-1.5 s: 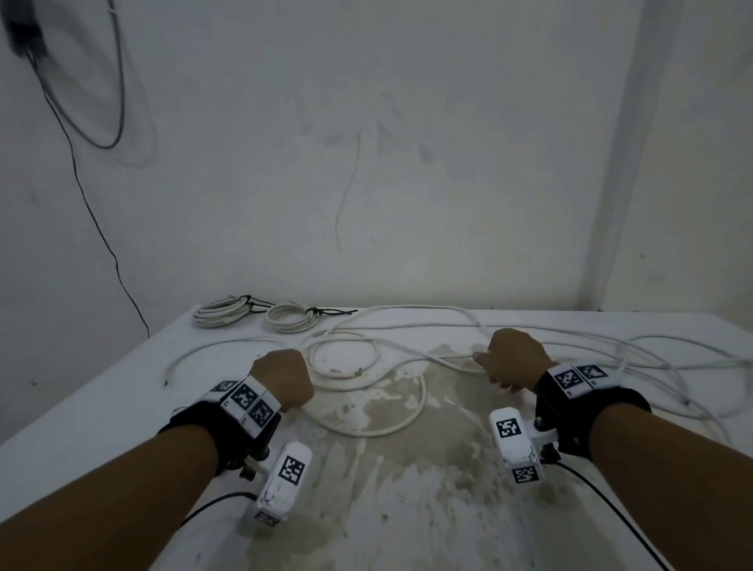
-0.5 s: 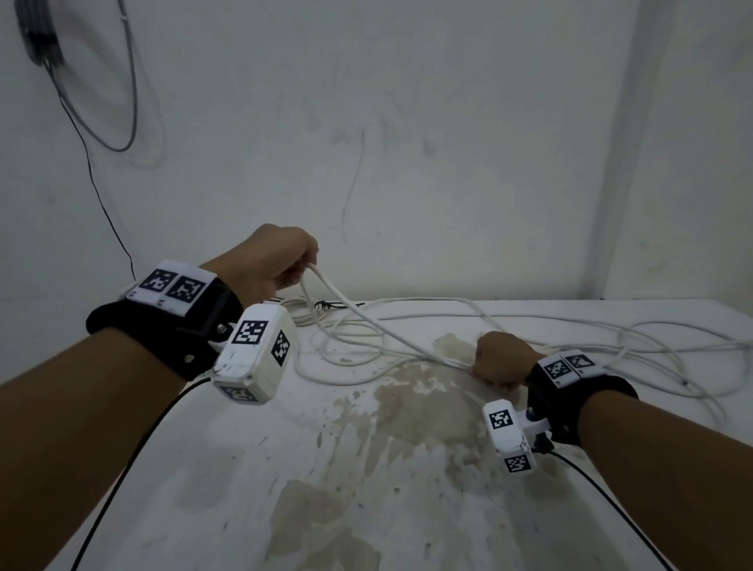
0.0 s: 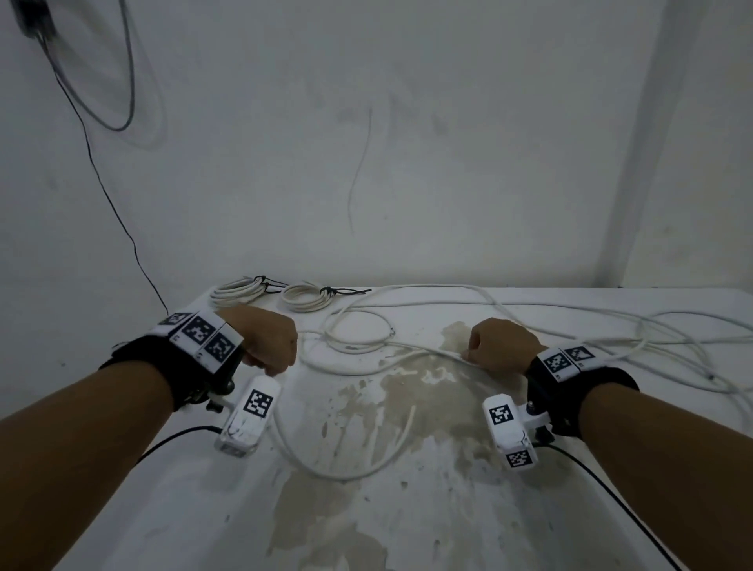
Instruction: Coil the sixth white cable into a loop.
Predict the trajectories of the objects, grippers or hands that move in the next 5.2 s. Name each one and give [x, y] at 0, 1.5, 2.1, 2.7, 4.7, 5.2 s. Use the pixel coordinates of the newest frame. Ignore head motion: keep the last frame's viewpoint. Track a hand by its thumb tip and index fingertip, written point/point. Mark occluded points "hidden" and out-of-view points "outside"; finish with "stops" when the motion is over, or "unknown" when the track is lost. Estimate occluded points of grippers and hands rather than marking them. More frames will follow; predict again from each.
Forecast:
white cable: [612, 330] [612, 330] hidden hidden [603, 413] [615, 426]
long white cable: [347, 418] [351, 372] [343, 365] [340, 367] [377, 386] [380, 385]
left hand: [269, 367]/[278, 367] [304, 212]/[309, 217] [278, 168]/[294, 176] [319, 129]/[334, 164] [350, 299]/[336, 308] [370, 245]/[362, 241]
right hand: [464, 353]/[482, 359] [452, 352]/[478, 363] [500, 332]/[520, 317] [353, 183]/[363, 201] [521, 258]/[510, 266] [597, 263]/[577, 278]

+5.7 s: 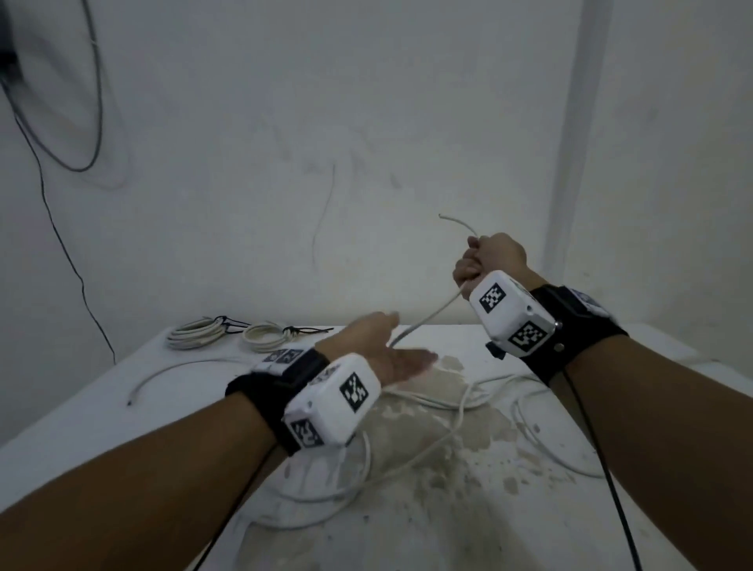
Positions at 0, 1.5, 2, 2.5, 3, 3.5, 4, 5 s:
white cable: [433, 314] [419, 355] [372, 349] [375, 347] [374, 355] [363, 342] [387, 350] [374, 351]
left hand: [402, 316]/[414, 335] [382, 260]/[393, 268] [359, 246]/[370, 254] [358, 260]/[372, 259] [359, 246]/[367, 253] [362, 251]/[364, 261] [382, 260]/[385, 272] [387, 268]/[383, 280]
right hand: [478, 250]/[470, 243] [416, 245]/[402, 253] [419, 238]/[403, 249] [401, 260]/[396, 252] [398, 254]/[390, 272] [410, 251]/[418, 247] [411, 257]/[406, 278] [384, 278]/[381, 300]

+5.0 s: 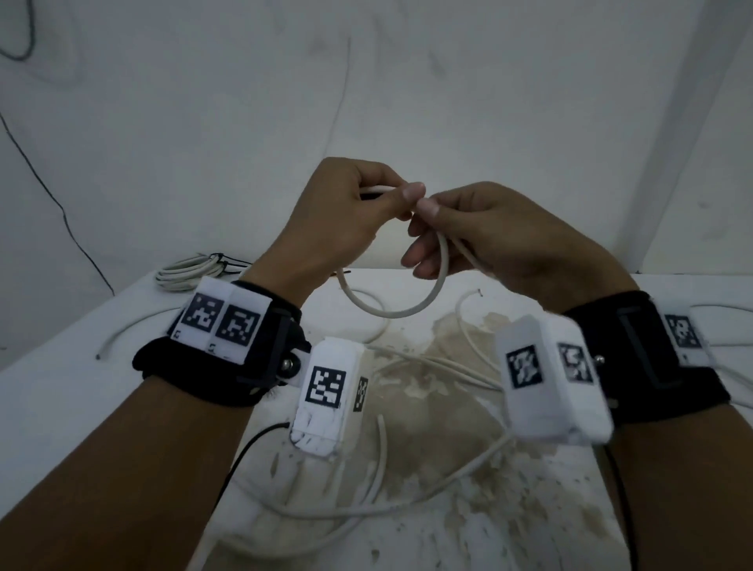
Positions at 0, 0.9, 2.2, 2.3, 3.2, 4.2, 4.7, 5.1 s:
white cable: [394, 314] [370, 268] [462, 172] [431, 187] [359, 266] [335, 304] [333, 263] [339, 268]
left hand: [420, 184]/[413, 205] [391, 91]/[384, 120] [397, 88]/[419, 115] [379, 88]/[400, 126] [341, 140]/[357, 171] [361, 137]/[353, 197] [323, 74]/[336, 132] [337, 75]/[363, 115]
right hand: [414, 201]/[407, 237] [390, 111]/[376, 172] [559, 32]/[523, 66] [519, 59]/[491, 88] [409, 167]/[399, 191] [364, 131]/[357, 173] [385, 121]/[386, 175] [379, 136]/[336, 146]

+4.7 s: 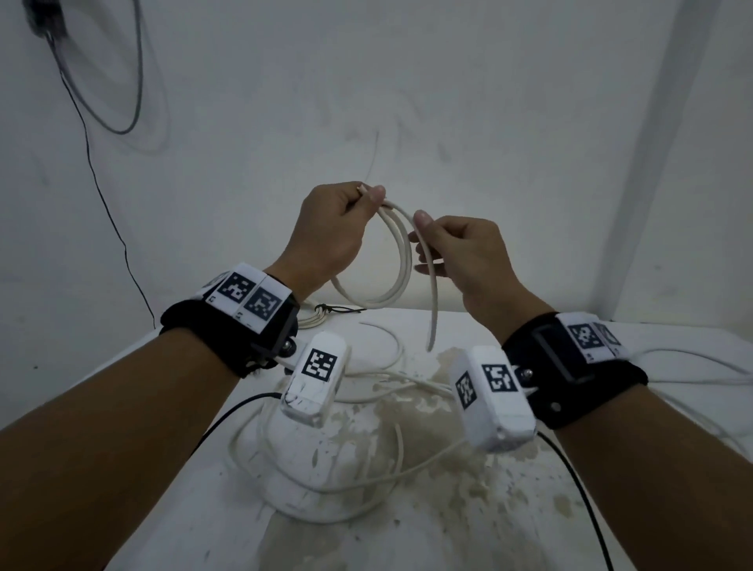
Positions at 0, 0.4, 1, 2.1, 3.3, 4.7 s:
white cable: [376, 301] [382, 305] [392, 300] [414, 313] [388, 342] [438, 377]
left hand: [379, 184]/[384, 217] [390, 188]/[402, 208] [396, 182]/[399, 213] [388, 222]/[407, 229] [424, 227]/[396, 271] [448, 273]/[437, 291]
right hand: [417, 213]/[415, 245] [414, 224]/[388, 229] [435, 202]/[431, 233] [465, 232]/[451, 261] [420, 238]/[409, 273] [460, 289]/[448, 307]

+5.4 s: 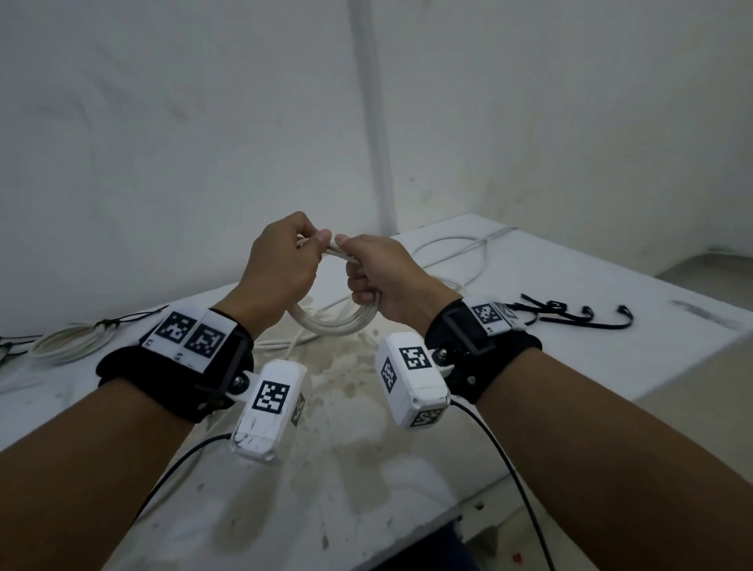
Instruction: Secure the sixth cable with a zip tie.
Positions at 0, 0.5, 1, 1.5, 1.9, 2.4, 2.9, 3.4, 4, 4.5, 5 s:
white cable: [334, 326] [399, 330] [386, 333] [351, 317] [165, 357] [190, 340] [209, 339] [200, 333] stops
black zip tie: hidden hidden hidden [411, 231] [224, 272] [173, 262] [188, 282] [166, 275] [177, 260] [162, 259] [164, 275]
left hand: [325, 228]/[321, 247] [388, 230]/[383, 251] [373, 231]/[369, 252] [333, 214]/[328, 236] [139, 252]/[130, 273] [157, 256]/[158, 275] [171, 255]/[182, 260] [152, 253]/[167, 279] [155, 260]/[170, 286] [148, 257]/[157, 287] [145, 262]/[155, 289]
right hand: [339, 240]/[344, 255] [509, 279]/[511, 281] [548, 290]/[555, 299] [420, 225]/[416, 227] [222, 266]/[216, 268] [175, 265]/[175, 263] [174, 252]/[185, 258] [160, 245]/[175, 242] [165, 247]/[170, 243] [153, 244]/[150, 228] [142, 255]/[144, 255]

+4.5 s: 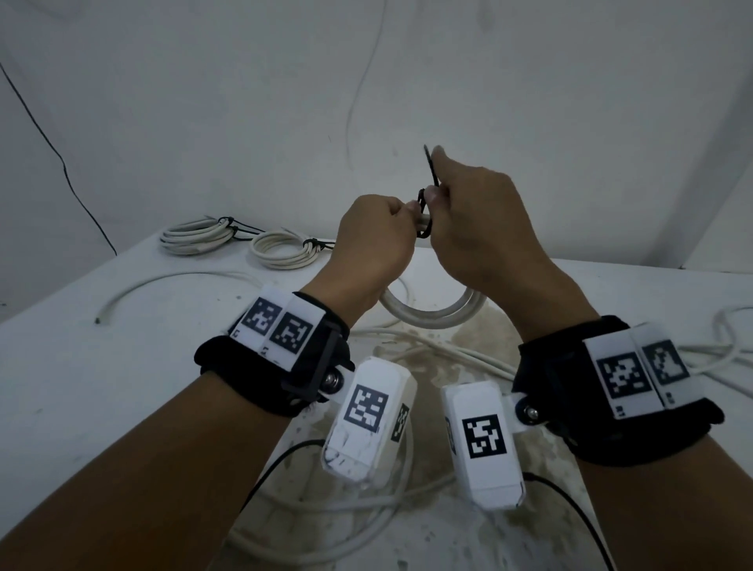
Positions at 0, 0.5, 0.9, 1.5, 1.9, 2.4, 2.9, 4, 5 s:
white cable: [431, 318] [427, 316] [427, 315] [423, 312] [422, 314] [422, 328] [435, 334] [448, 333] [449, 339]
black zip tie: [427, 206] [420, 227] [422, 222] [417, 219] [418, 220] [433, 227] [445, 239] [456, 200] [466, 198]
left hand: [411, 197]/[409, 240] [404, 201]/[395, 238] [403, 197]/[400, 236] [397, 196]/[393, 233] [399, 196]/[396, 232] [419, 206]/[421, 238] [431, 208]/[433, 243] [435, 207]/[426, 246] [447, 204]/[454, 222]
right hand: [430, 183]/[428, 159] [416, 194]/[413, 194] [425, 194]/[423, 196] [420, 192]/[421, 195] [423, 192]/[424, 195] [439, 196]/[434, 195] [442, 193]/[444, 199] [454, 174]/[466, 201] [450, 195]/[464, 219]

